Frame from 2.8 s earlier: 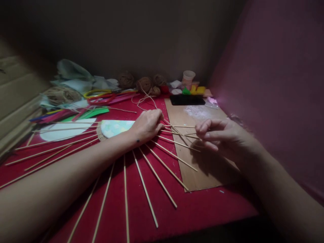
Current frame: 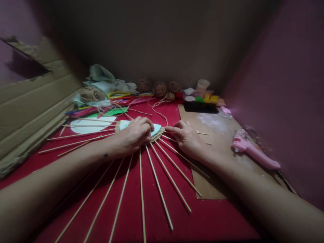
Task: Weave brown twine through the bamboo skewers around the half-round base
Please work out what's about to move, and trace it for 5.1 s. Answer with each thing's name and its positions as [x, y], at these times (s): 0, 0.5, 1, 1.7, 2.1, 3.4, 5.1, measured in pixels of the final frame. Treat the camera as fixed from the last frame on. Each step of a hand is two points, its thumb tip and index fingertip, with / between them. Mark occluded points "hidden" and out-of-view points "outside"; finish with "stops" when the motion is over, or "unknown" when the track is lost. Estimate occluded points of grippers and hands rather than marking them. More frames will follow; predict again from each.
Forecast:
brown twine strand: [151, 137] [151, 138] [157, 144] [166, 152] [146, 143] [171, 150] hidden
left hand: [151, 136]/[148, 138] [152, 138]/[146, 141] [156, 147]/[153, 151] [165, 157]/[163, 161] [195, 181]/[192, 187] [204, 190]/[202, 186] unknown
right hand: [172, 132]/[163, 130] [176, 131]/[165, 130] [176, 139]/[164, 136] [171, 144]/[165, 146] [172, 146]/[167, 148] [172, 142]/[168, 145] [175, 139]/[167, 135]

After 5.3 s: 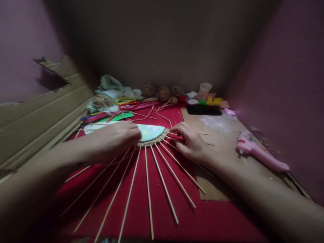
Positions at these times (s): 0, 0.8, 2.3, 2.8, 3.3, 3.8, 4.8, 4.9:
brown twine strand: hidden [101, 138] [149, 157] [143, 155] [160, 165] [165, 166] [173, 173] [173, 174]
right hand: [177, 141]/[170, 136] [172, 138]/[164, 134] [165, 152]/[152, 151] [164, 151]/[160, 156] [161, 152]/[163, 156] [163, 151]/[164, 155] stops

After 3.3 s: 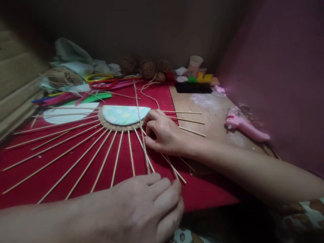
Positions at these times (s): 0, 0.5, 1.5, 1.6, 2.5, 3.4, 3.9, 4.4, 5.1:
brown twine strand: [145, 148] [151, 149] [160, 155] [160, 157] [147, 143] [121, 141] [98, 132] [81, 126] [55, 115]
left hand: [171, 223]/[186, 205] [183, 221]/[194, 204] [203, 225]/[206, 213] [201, 226]/[204, 215] [173, 190]/[187, 173] [98, 127]/[101, 128] unknown
right hand: [146, 136]/[148, 139] [149, 134]/[150, 138] [149, 133]/[151, 137] [148, 133]/[150, 137] [148, 133]/[150, 138] [155, 128]/[143, 126] [159, 129]/[145, 116] [163, 122]/[155, 108] [161, 124]/[149, 113]

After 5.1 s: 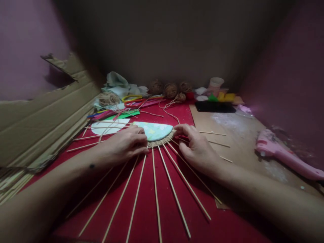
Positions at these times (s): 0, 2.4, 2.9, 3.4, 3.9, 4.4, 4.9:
brown twine strand: [106, 130] hidden [138, 181] [133, 144] [131, 119] [126, 115] hidden
right hand: [184, 143]/[174, 131] [162, 167]/[156, 166] [163, 165]/[160, 167] [161, 164]/[148, 152] [160, 166]/[156, 161] stops

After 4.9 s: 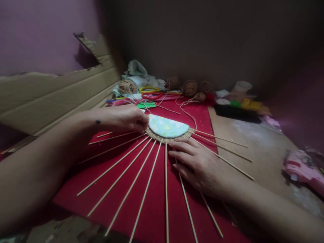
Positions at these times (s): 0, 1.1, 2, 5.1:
brown twine strand: hidden [156, 103] [149, 112] [141, 115]
right hand: [175, 164]/[168, 158] [187, 145]/[176, 133] [178, 147]/[165, 129] [173, 151]/[166, 155]

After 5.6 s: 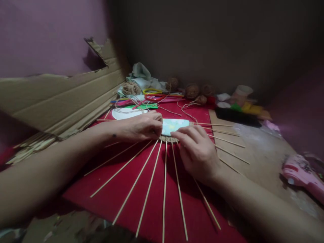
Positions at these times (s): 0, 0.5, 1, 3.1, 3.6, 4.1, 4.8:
brown twine strand: [147, 109] [148, 106] [147, 105] hidden hidden [98, 202] [140, 121]
left hand: [160, 136]/[158, 139] [158, 132]/[152, 135] [154, 128]/[151, 132] unknown
right hand: [182, 142]/[170, 135] [182, 142]/[178, 124] [178, 143]/[175, 130] [154, 152]/[145, 149] [155, 152]/[152, 155] [158, 151]/[150, 156] [162, 149]/[158, 125]

